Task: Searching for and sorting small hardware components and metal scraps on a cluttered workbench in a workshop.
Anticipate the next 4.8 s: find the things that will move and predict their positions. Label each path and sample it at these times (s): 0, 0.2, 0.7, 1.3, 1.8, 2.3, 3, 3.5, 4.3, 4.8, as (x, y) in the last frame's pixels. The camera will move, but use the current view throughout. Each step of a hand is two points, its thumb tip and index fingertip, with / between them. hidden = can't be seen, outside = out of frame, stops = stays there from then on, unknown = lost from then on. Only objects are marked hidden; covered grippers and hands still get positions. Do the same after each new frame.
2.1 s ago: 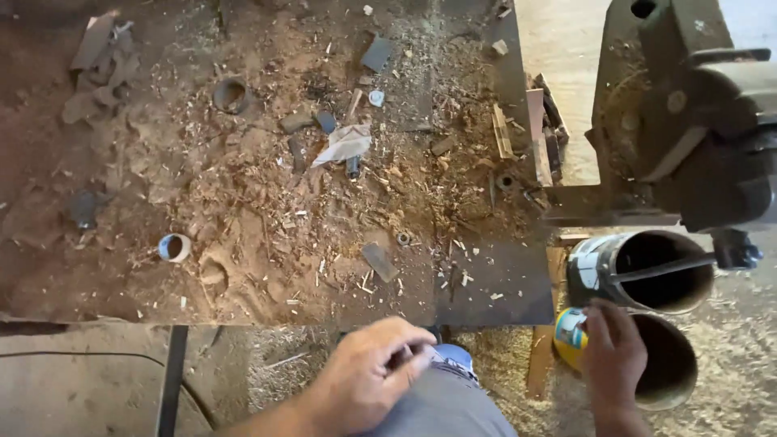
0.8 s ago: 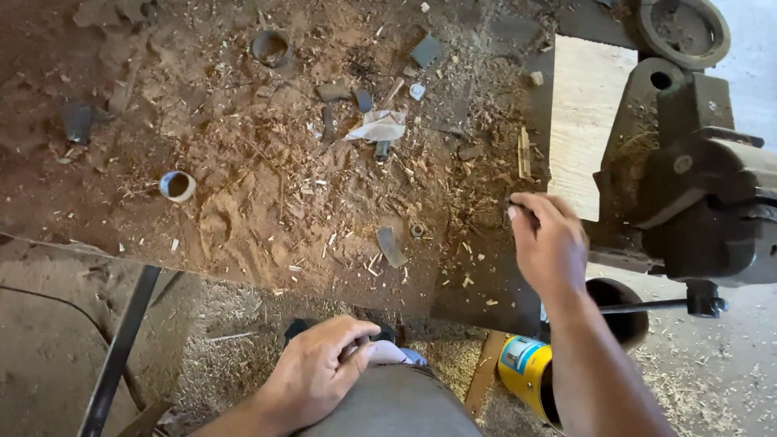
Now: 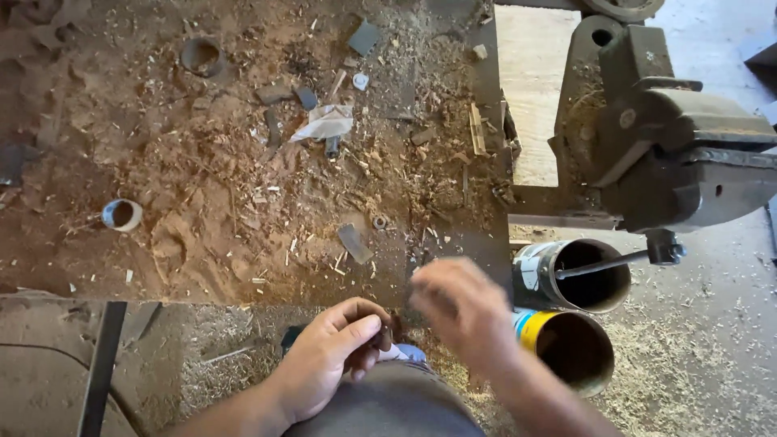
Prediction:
bunch of small metal hardware: (384, 330) (375, 337) (365, 339) (364, 340) (364, 343) (367, 342) (371, 342) (361, 338) (378, 332) (363, 345)
small rusty metal fitting: (501, 192) (501, 192) (501, 192) (503, 199) (497, 190) (500, 199) (494, 213) (474, 249) (384, 327) hidden
left hand: (378, 321)/(387, 326) (371, 328)/(381, 330) (360, 326)/(374, 330) (362, 326)/(372, 329) (362, 329)/(373, 331) (363, 329)/(373, 332) (368, 330)/(378, 330) (361, 314)/(372, 334) (379, 312)/(382, 334) (374, 321)/(381, 336)
right hand: (415, 295)/(418, 276) (496, 206)/(506, 181) (498, 201)/(514, 173) (497, 203)/(501, 196) (493, 199)/(497, 173) (496, 198)/(496, 198) (484, 212)/(487, 206) (461, 256)/(462, 248) (391, 330)/(387, 324) (413, 296)/(411, 278)

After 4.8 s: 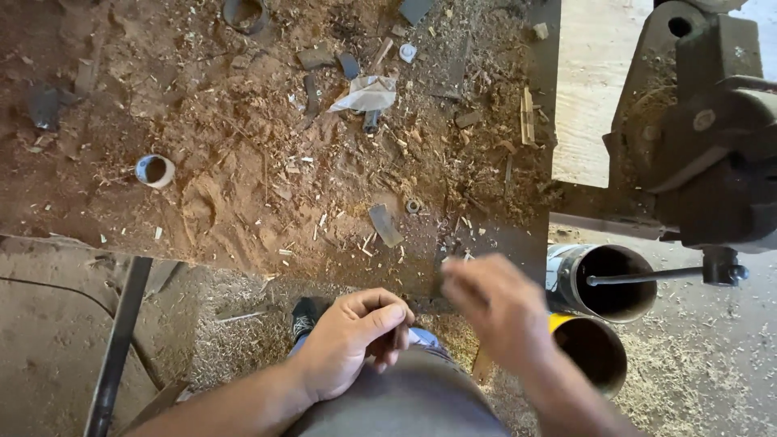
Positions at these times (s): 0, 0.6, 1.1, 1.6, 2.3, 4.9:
bunch of small metal hardware: (391, 333) (378, 328) (386, 310) (390, 297) (399, 304) hidden
long rusty bolt: hidden (472, 206) (468, 239) (418, 305) (418, 317) hidden
left hand: (404, 309)/(410, 325) (388, 303)/(396, 318) (383, 280)/(408, 302) (374, 276)/(410, 278) (383, 288)/(418, 283) unknown
right hand: (447, 288)/(446, 269) (486, 219)/(487, 216) (493, 249)/(481, 243) (433, 310)/(430, 300) (438, 320)/(437, 314) unknown

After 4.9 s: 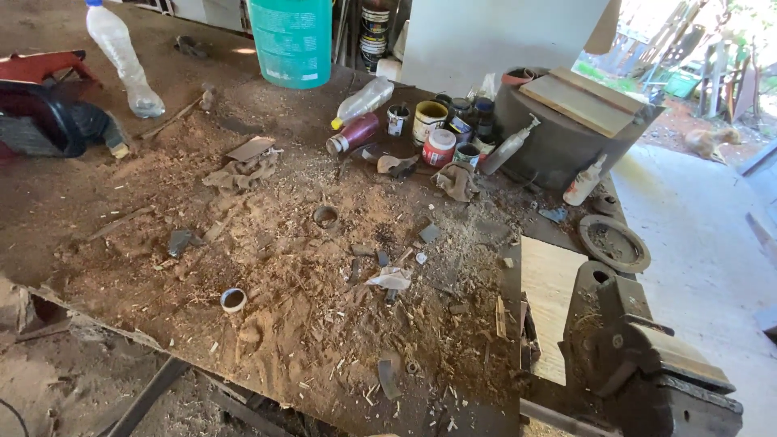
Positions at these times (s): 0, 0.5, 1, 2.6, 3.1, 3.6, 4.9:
bunch of small metal hardware: hidden hidden outside hidden hidden (287, 366) (327, 423)

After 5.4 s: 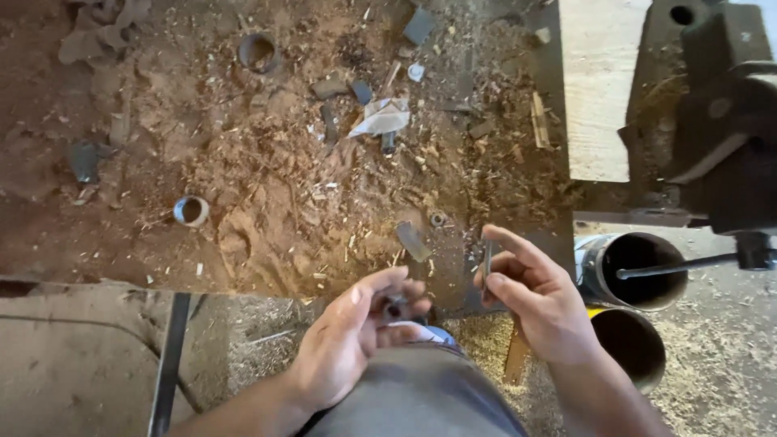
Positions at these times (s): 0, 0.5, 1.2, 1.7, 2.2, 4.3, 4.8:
bunch of small metal hardware: (391, 308) (415, 335) (388, 331) (372, 325) hidden hidden hidden
left hand: (362, 296)/(406, 273) (418, 320)/(441, 309) (391, 311)/(410, 300) (376, 299)/(387, 306) (393, 320)/(393, 327) outside outside
right hand: (493, 280)/(486, 231) (422, 330)/(422, 300) (437, 227)/(432, 202) (453, 237)/(444, 225) (409, 329)/(413, 310) (161, 420)/(145, 393) outside

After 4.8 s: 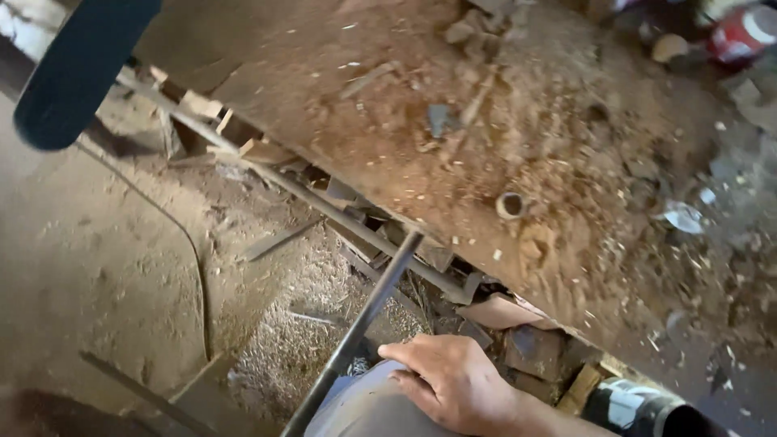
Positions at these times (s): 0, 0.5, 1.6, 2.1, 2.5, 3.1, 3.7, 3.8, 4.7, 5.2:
bunch of small metal hardware: hidden hidden (771, 411) outside outside outside outside outside (650, 423) outside
white plastic pipe ring: (510, 205) (510, 205) (725, 386) outside hidden hidden hidden hidden hidden hidden
left hand: (32, 382)/(29, 385) (505, 277)/(506, 245) (775, 415)/outside outside outside/(637, 434) outside outside outside outside outside
right hand: (392, 379)/(384, 348) (558, 405)/(555, 379) outside outside outside outside outside outside outside outside

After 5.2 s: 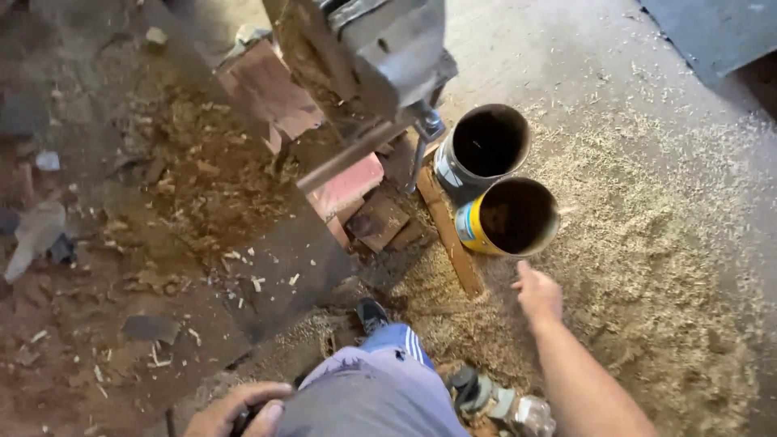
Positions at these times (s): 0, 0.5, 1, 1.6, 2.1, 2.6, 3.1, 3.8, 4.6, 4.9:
bunch of small metal hardware: (245, 420) (216, 428) outside outside outside outside outside (221, 423) outside outside
translucent plastic scrap: (36, 237) (36, 237) (36, 237) outside (56, 302) stops
small wooden stick: (22, 184) (22, 184) (22, 184) (22, 184) (93, 194) (174, 206) (266, 220) (502, 250) hidden hidden
left hand: (281, 405)/(293, 396) (241, 409)/(261, 391) outside outside outside outside outside (258, 407)/(269, 398) outside outside
right hand: (523, 261)/(511, 288) (453, 251)/(447, 247) (81, 310)/(45, 273) outside outside outside (236, 261)/(223, 255) (513, 261)/(521, 258) (362, 262)/(365, 255) (174, 358)/(152, 341)

